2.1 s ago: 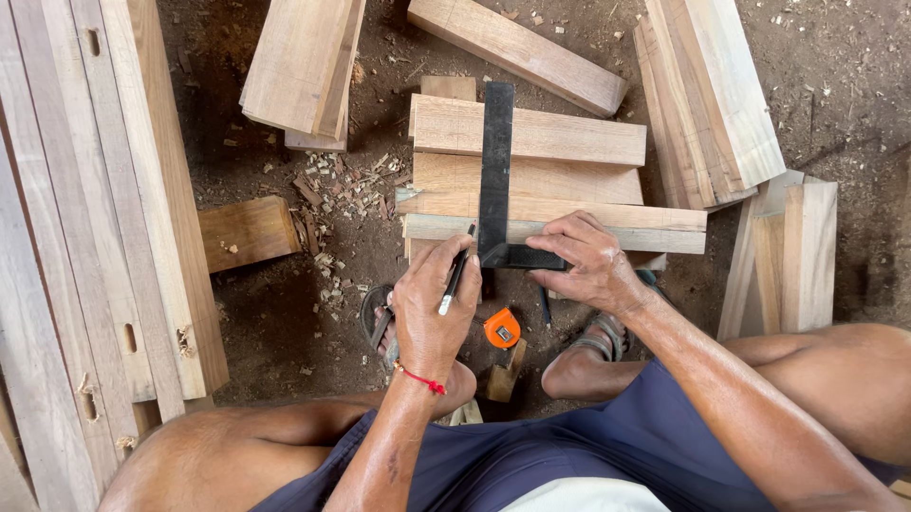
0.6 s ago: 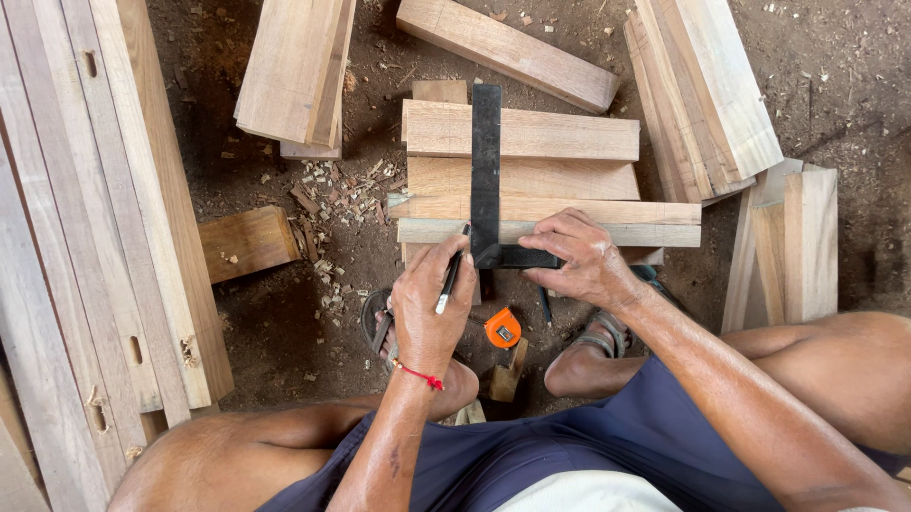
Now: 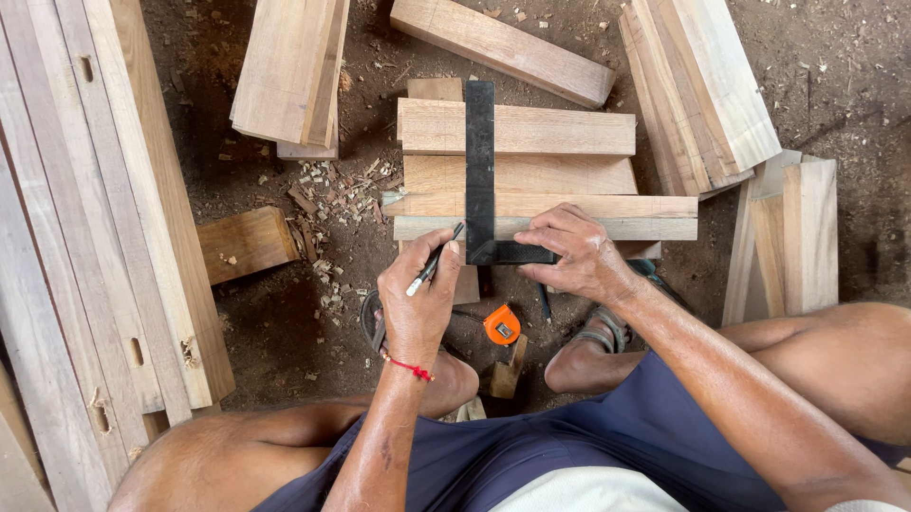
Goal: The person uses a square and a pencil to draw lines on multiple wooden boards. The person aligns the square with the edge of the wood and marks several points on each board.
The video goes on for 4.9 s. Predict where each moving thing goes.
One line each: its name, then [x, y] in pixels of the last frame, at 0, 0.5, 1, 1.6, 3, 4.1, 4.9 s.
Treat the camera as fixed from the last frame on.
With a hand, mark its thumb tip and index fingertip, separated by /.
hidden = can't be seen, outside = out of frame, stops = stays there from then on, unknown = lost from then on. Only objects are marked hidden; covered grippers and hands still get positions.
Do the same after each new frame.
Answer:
black metal try square: [481, 189] [479, 188] [479, 187] [477, 189] [474, 187] [469, 188] [445, 189]
black pencil with white end: [434, 260] [436, 261] [441, 263] [442, 263] [430, 262] [433, 263] [381, 268]
left hand: [453, 248]/[446, 231] [455, 246]/[446, 230] [458, 247]/[452, 230] [459, 247]/[456, 232] [447, 244]/[443, 233] [451, 243]/[449, 232] [395, 251]/[395, 238]
right hand: [524, 277]/[520, 242] [527, 275]/[519, 239] [524, 273]/[519, 239] [524, 274]/[518, 238] [518, 274]/[511, 237] [513, 275]/[508, 236] [490, 276]/[485, 238]

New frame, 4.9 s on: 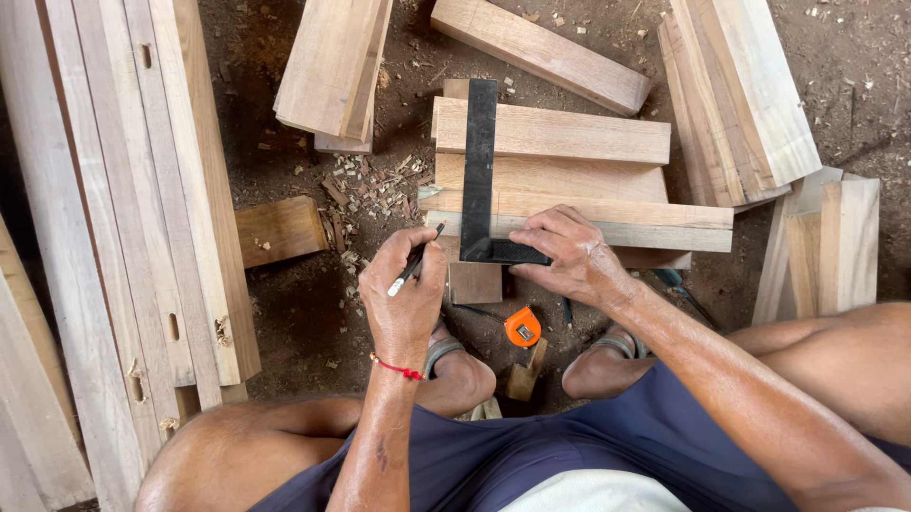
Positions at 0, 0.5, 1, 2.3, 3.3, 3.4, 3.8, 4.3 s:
black metal try square: [478, 188] [456, 189] [456, 190] [493, 157] [781, 185] [793, 190] [831, 182] [639, 139]
black pencil with white end: [414, 262] [408, 266] [410, 266] [382, 236] [379, 209] [376, 220] [404, 205] [400, 193]
wooden board with a gray-green face: [576, 232] [576, 232] [576, 232] [576, 232] [542, 226] [551, 231] [574, 197] [579, 184]
left hand: [429, 245]/[429, 233] [422, 247]/[419, 235] [424, 248]/[421, 235] [391, 224]/[406, 232] [403, 210]/[404, 223] [404, 222]/[406, 228] [433, 204]/[426, 177] [423, 193]/[409, 180]
right hand: [519, 276]/[516, 238] [499, 279]/[493, 239] [498, 276]/[493, 240] [515, 236]/[527, 211] [699, 208]/[704, 215] [714, 213]/[719, 219] [754, 200]/[762, 203] [600, 226]/[625, 210]

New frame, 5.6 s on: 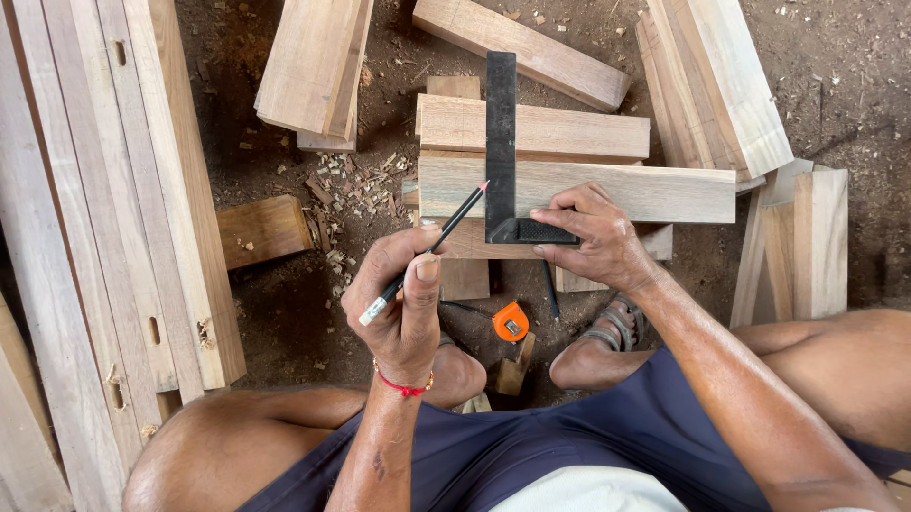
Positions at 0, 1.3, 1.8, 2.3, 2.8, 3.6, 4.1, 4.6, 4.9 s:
black metal try square: [501, 168] [496, 166] [560, 162] [616, 187] [619, 174] [628, 173] stops
black pencil with white end: [426, 252] [466, 273] [562, 245] [616, 253] [796, 299] [755, 299] [678, 305] [688, 300] [678, 293]
left hand: [432, 257]/[429, 236] [482, 256]/[471, 278] [581, 236]/[598, 214] [639, 278]/[634, 196] [567, 257]/[621, 230] [579, 271]/[625, 234] stops
right hand: [537, 256]/[534, 215] [534, 251]/[528, 214] [591, 228]/[571, 210] [634, 247]/[600, 250] [856, 300]/[757, 294] [750, 272]/[710, 281] [660, 283]/[655, 287] [672, 286]/[672, 278] [662, 279]/[668, 266]

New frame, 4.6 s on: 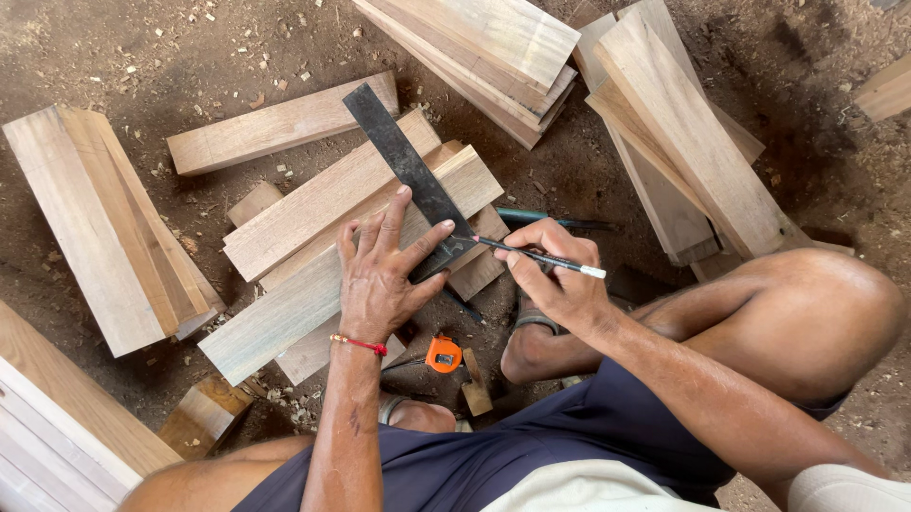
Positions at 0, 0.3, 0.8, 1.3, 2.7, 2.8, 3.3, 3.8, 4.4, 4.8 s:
black metal try square: [413, 172] [414, 175] [411, 177] [409, 179] [594, 90] [591, 86] [559, 94] [433, 210] [408, 203] [402, 201]
black pencil with white end: [538, 256] [526, 254] [485, 222] [479, 209] [642, 161] [637, 163] [598, 182] [510, 259] [485, 269] [484, 270]
wooden board with a gray-green face: [352, 265] [352, 265] [352, 265] [352, 265] [159, 209] [135, 252] [339, 275] [359, 271] [348, 288] [348, 288]
left hand: [448, 282]/[451, 231] [444, 282]/[452, 230] [438, 284]/[450, 231] [436, 284]/[447, 231] [276, 278]/[194, 222] [236, 282]/[185, 244] [349, 276]/[349, 279] [383, 277]/[388, 280] [449, 308]/[431, 243] [437, 298]/[439, 248]
right hand: [510, 256]/[510, 246] [500, 255]/[498, 238] [466, 230]/[464, 205] [458, 221]/[454, 194] [641, 140]/[629, 139] [636, 145]/[621, 142] [594, 159]/[560, 162] [490, 260]/[483, 271] [472, 258]/[457, 264] [465, 272]/[486, 299]

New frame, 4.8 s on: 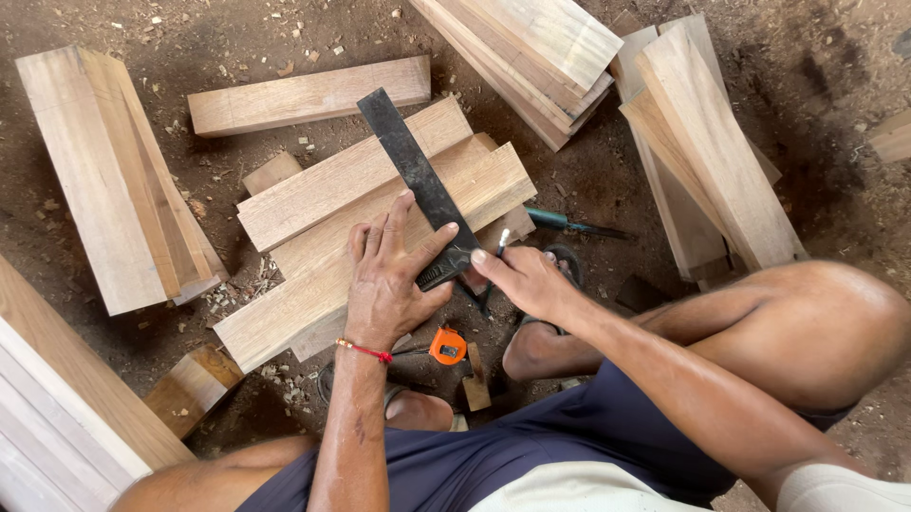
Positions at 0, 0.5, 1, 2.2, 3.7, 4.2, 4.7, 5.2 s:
black metal try square: [421, 181] [425, 181] [419, 182] [423, 176] [454, 160] [448, 159] [408, 232] [329, 283]
black pencil with white end: [495, 260] [504, 345] [533, 264] [581, 221] [530, 207] [595, 234] [436, 316] [404, 375]
left hand: [447, 284]/[456, 233] [446, 287]/[456, 232] [443, 286]/[452, 232] [451, 281]/[460, 222] [478, 262]/[487, 202] [470, 254]/[476, 191] [407, 281]/[398, 254] [357, 332]/[350, 295]
right hand: [477, 260]/[493, 290] [487, 361]/[498, 347] [514, 269]/[511, 246] [559, 231]/[557, 209] [511, 215]/[508, 185] [572, 243]/[567, 222] [449, 340]/[465, 324] [392, 348]/[376, 307]

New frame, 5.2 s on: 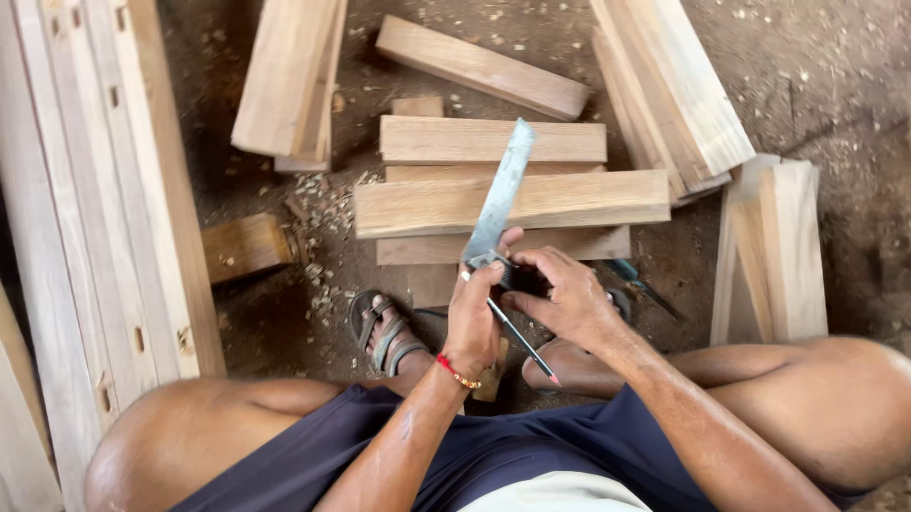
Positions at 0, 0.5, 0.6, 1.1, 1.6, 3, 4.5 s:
black metal try square: [492, 216] [453, 208] [449, 208] [448, 211] [446, 214] [442, 217] [435, 230]
black pencil with white end: [510, 327] [332, 313] [322, 308] [358, 288] [374, 288] [402, 270] [450, 319]
left hand: [495, 269]/[500, 237] [292, 273]/[353, 283] [291, 274]/[343, 287] [369, 285]/[360, 263] [384, 287]/[376, 268] [412, 271]/[400, 245] [458, 303]/[483, 276]
right hand: [507, 300]/[515, 259] [491, 286]/[491, 252] [488, 290]/[487, 255] [491, 294]/[488, 258] [495, 296]/[488, 258] [494, 296]/[484, 261] [491, 289]/[478, 266]

